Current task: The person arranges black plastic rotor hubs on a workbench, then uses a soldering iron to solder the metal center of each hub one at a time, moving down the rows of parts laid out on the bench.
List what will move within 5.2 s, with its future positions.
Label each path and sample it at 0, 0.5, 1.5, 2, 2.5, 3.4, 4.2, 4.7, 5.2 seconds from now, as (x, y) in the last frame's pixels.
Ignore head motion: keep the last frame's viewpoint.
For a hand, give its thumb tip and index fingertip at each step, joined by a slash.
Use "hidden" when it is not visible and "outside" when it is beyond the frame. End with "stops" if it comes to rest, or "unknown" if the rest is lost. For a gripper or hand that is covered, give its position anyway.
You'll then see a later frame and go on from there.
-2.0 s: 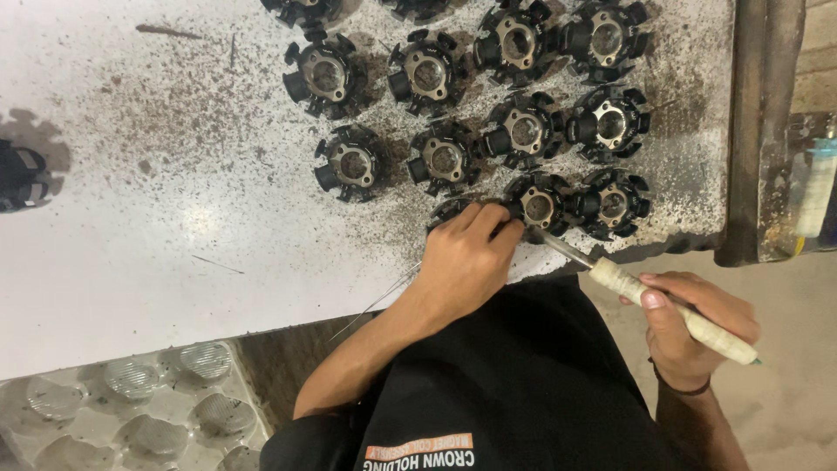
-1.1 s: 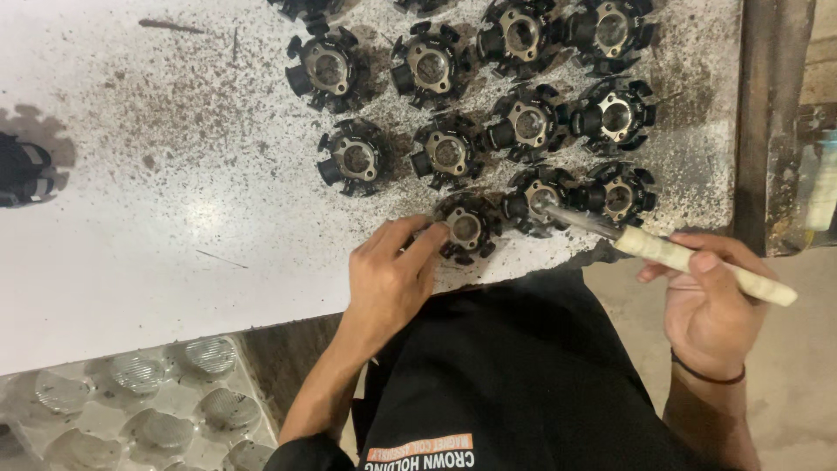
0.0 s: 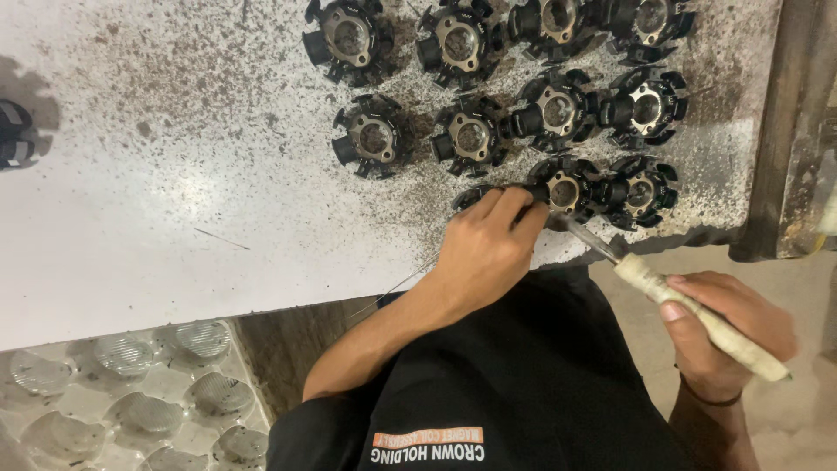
soldering iron with cream taped handle: (663, 290) (588, 305) (583, 304) (583, 300) (594, 300) (582, 200) (576, 192) (600, 118) (578, 78)
thin solder wire: (413, 275) (354, 297) (351, 283) (362, 280) (357, 288) (346, 249) hidden hidden hidden
left hand: (520, 227)/(536, 207) (444, 261)/(459, 239) (445, 261)/(454, 237) (456, 262)/(465, 237) (451, 252)/(453, 231) (439, 163)/(441, 137) (448, 167)/(451, 138) (399, 112)/(410, 70) (420, 68)/(431, 42)
right hand: (678, 299)/(680, 292) (596, 313)/(602, 295) (592, 311)/(598, 292) (582, 302)/(597, 285) (594, 304)/(604, 285) (579, 202)/(591, 183) (562, 191)/(570, 164) (625, 112)/(620, 101) (587, 71)/(587, 65)

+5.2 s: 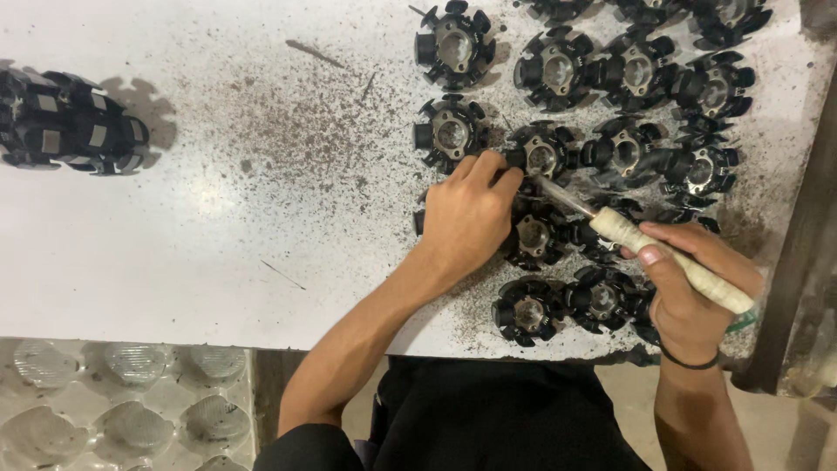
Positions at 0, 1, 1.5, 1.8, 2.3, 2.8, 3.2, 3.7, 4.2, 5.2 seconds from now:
soldering iron with cream taped handle: (638, 242) (672, 204) (667, 132) (670, 107) (684, 74) (697, 32) (677, 3) outside outside (554, 43)
thin solder wire: hidden (384, 348) (399, 275) (399, 275) (399, 281) (406, 252) (403, 250) (404, 256) (396, 248) (348, 303)
left hand: (500, 194)/(515, 177) (503, 141)/(532, 145) (508, 99)/(523, 83) (517, 103)/(529, 84) (527, 88)/(531, 78) outside outside outside outside (423, 73)/(428, 52)
right hand: (649, 241)/(647, 233) (693, 199)/(684, 194) (677, 129)/(675, 121) (683, 94)/(682, 86) (690, 49)/(686, 48) (719, 29)/(709, 26) outside outside outside (564, 26)/(557, 27)

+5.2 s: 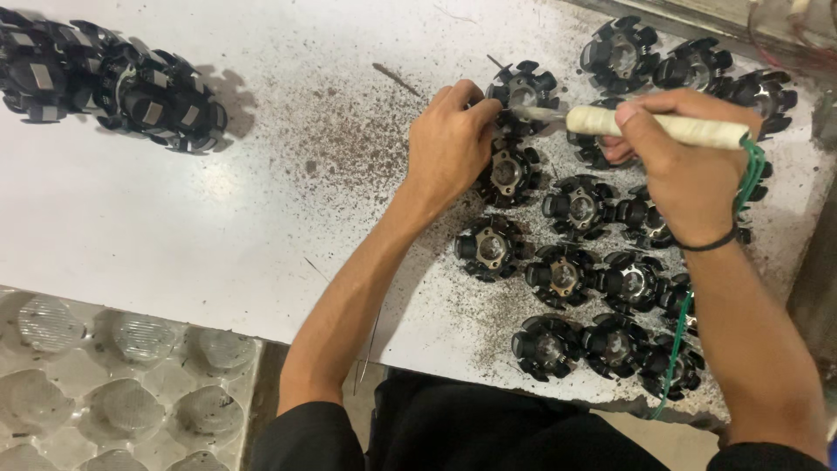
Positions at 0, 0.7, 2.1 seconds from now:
soldering iron with cream taped handle: (619, 123) (626, 121) (598, 234)
left hand: (487, 122)/(496, 105) (493, 111)/(496, 99) (475, 203)/(483, 188)
right hand: (631, 111)/(623, 110) (645, 109)/(636, 113) (598, 223)/(602, 223)

